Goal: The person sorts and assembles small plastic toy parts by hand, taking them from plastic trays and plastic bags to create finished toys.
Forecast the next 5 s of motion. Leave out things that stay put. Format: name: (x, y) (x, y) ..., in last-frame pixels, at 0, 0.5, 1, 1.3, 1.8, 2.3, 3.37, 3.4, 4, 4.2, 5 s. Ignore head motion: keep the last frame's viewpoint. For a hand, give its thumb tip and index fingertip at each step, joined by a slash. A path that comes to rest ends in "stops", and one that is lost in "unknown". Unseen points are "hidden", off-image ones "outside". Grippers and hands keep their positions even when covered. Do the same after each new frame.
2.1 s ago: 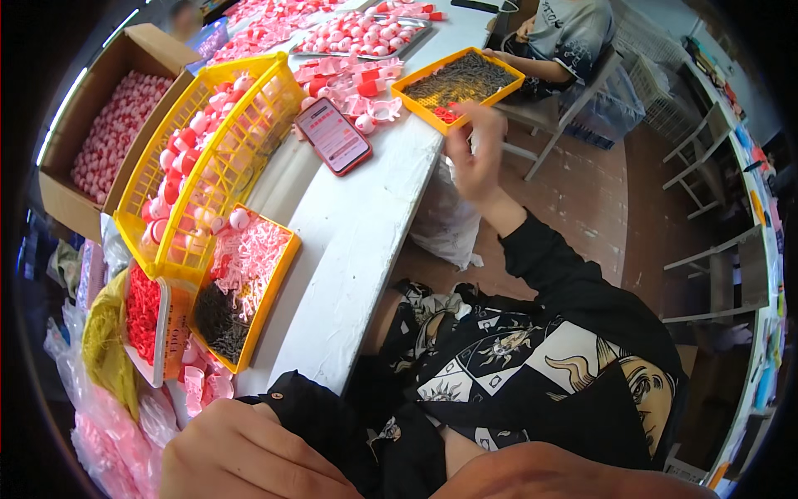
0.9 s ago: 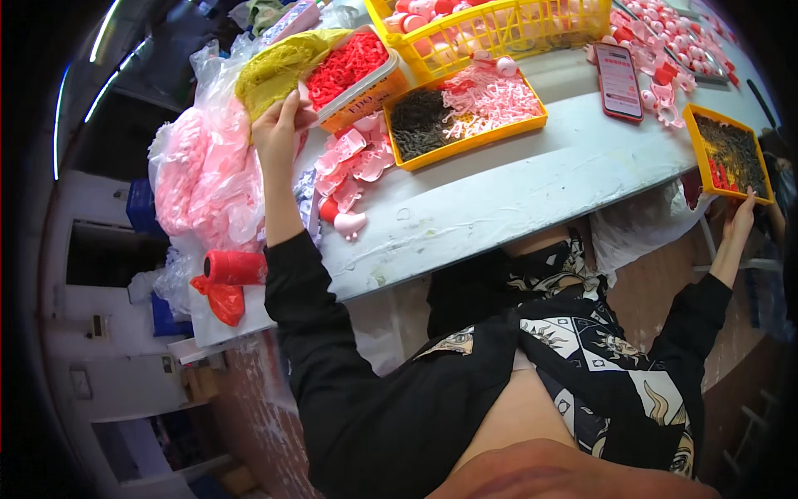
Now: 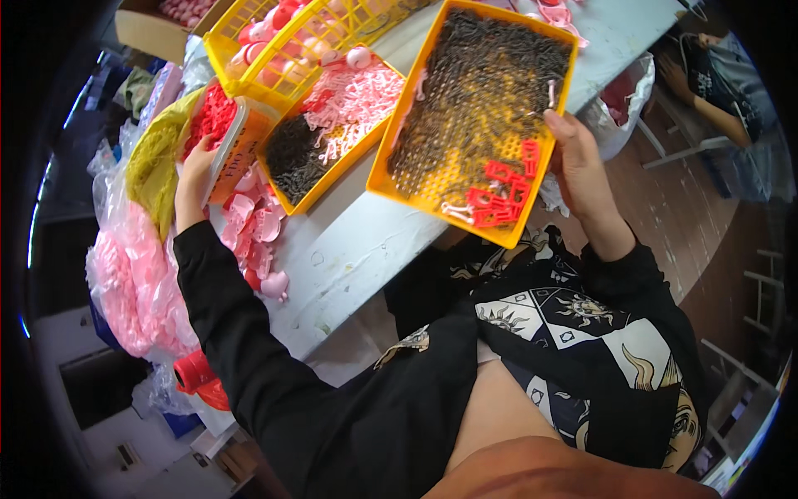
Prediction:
yellow perforated parts tray: (476, 119) (474, 161) (472, 178) (467, 181) (457, 183) (463, 181) (461, 182) (461, 181) (453, 182) (457, 179) (445, 172)
bunch of red plastic clips: (504, 190) (504, 190) (504, 190) (504, 190) (504, 190) (504, 190) (504, 190) (504, 190) (504, 190) (504, 190) (471, 229)
pile of small dark springs: (484, 81) (484, 81) (477, 134) (474, 138) (470, 125) (474, 126) (471, 130) (473, 129) (476, 111) (447, 104) (447, 104)
left hand: (229, 144)/(217, 132) (321, 157)/(320, 139) (435, 241)/(442, 207) (436, 280)/(445, 263) (420, 205)/(438, 186) (398, 223)/(390, 222) (404, 183)/(409, 180) (403, 202)/(403, 203) (439, 146)/(443, 145) (428, 224)/(430, 225) (445, 274)/(460, 239)
right hand: (549, 109)/(529, 118) (537, 151)/(519, 155) (536, 157)/(515, 171) (533, 156)/(512, 169) (519, 160)/(497, 169) (524, 161)/(504, 167) (521, 160)/(499, 173) (521, 160)/(499, 173) (519, 159)/(495, 170) (517, 157)/(494, 169) (505, 147)/(483, 161)

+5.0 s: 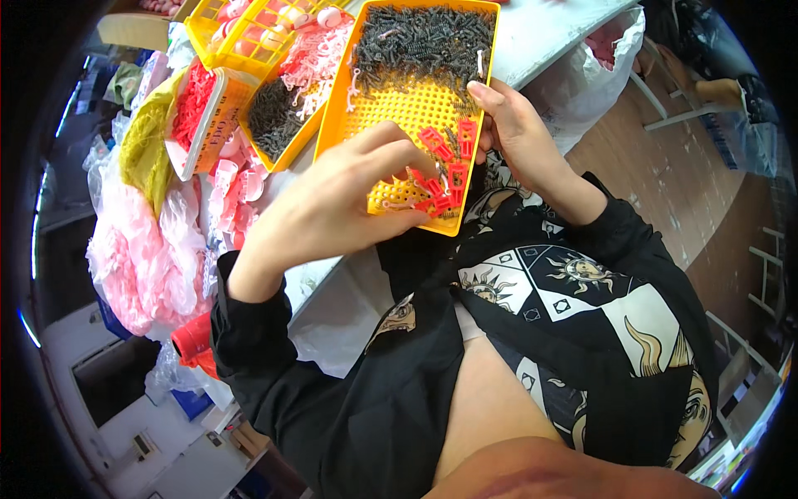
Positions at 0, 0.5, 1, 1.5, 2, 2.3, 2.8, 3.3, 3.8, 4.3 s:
yellow perforated parts tray: (411, 112) (392, 133) (406, 117) (400, 123) (394, 125) (402, 120) (400, 121) (403, 122) (394, 127) (394, 132)
bunch of red plastic clips: (445, 171) (422, 116) (429, 104) (425, 93) (429, 75) (409, 83) (421, 73) (419, 76) (420, 71) (399, 72)
left hand: (413, 215)/(425, 176) (406, 124)/(391, 91) (379, 133)/(404, 130) (398, 116)/(422, 104) (420, 103)/(430, 93) (364, 131)/(388, 143) (362, 83)/(389, 83) (334, 142)/(352, 145) (363, 83)/(395, 83) (412, 108)/(430, 94)
right hand: (474, 83)/(456, 102) (456, 86)/(445, 113) (471, 79)/(459, 104) (460, 86)/(440, 104) (451, 91)/(432, 105) (457, 85)/(439, 100) (462, 87)/(441, 101) (465, 85)/(445, 103) (457, 90)/(436, 103) (448, 99)/(427, 106)

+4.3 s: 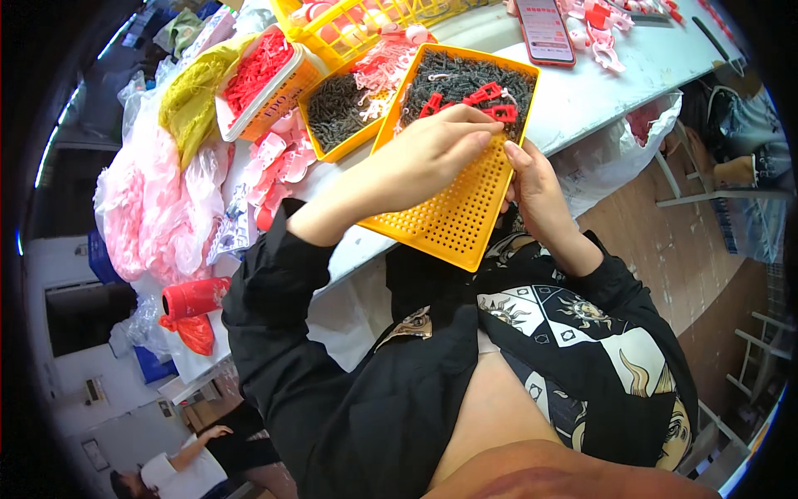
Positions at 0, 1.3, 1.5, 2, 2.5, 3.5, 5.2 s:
yellow perforated parts tray: (454, 155) (452, 160) (446, 157) (451, 157) (468, 130) (463, 126) (533, 70)
bunch of red plastic clips: (474, 104) (473, 114) (478, 111) (473, 111) (421, 101) stops
left hand: (486, 138)/(498, 131) (444, 159)/(454, 152) (456, 120)/(470, 113) (472, 145)/(476, 131) (148, 174)/(167, 164) (203, 174)/(184, 158) (137, 300)/(139, 293)
right hand: (510, 140)/(487, 140) (515, 139)/(490, 144) (509, 137)/(486, 144) (519, 133)/(498, 136) (541, 118)/(514, 116) (532, 113)/(499, 109) (591, 83)/(564, 73)

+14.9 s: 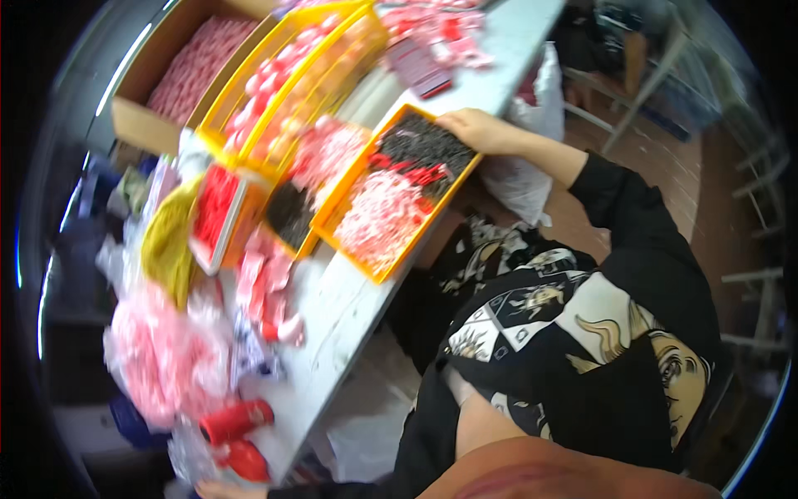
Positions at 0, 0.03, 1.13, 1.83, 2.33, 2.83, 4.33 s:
yellow perforated parts tray: (398, 190) (408, 181) (601, 25) (599, 23) (614, 2) outside hidden
left hand: (182, 282)/(169, 274) (183, 255)/(171, 246) (250, 300)/(234, 293) (270, 352)/(252, 346) (284, 367)/(267, 364) (348, 235)/(342, 222) (238, 189)/(236, 186)
right hand: (454, 120)/(449, 121) (448, 115)/(449, 122) (640, 45)/(638, 49) (633, 44)/(635, 44) (637, 25)/(638, 23) (486, 98)/(479, 81) (416, 203)/(408, 194)

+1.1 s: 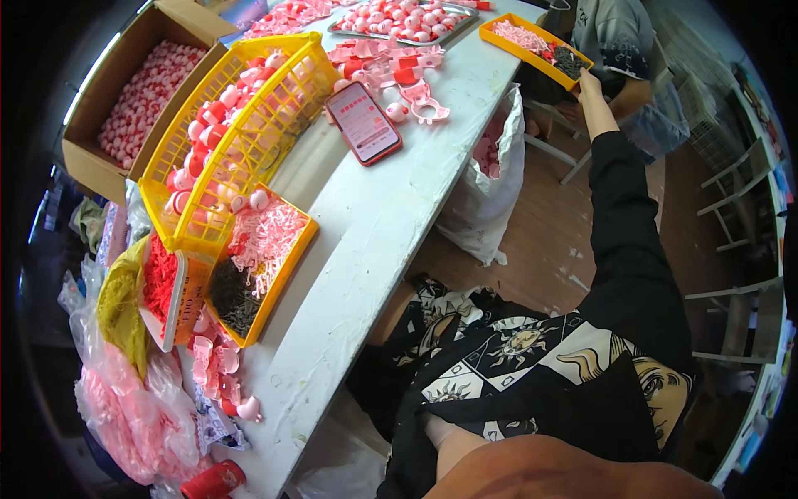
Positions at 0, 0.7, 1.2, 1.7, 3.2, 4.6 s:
yellow perforated parts tray: (536, 50) (534, 48) (551, 22) (483, 4) hidden (520, 18)
left hand: (200, 401)/(184, 392) (230, 452)/(213, 445) (246, 465)/(230, 462) (274, 350)/(265, 337) (170, 274)/(168, 268) (171, 283)/(166, 271)
right hand: (579, 66)/(577, 69) (572, 66)/(574, 66) (576, 45)/(577, 42) (404, 172)/(396, 150) (339, 302)/(329, 295) (549, 19)/(545, 15)

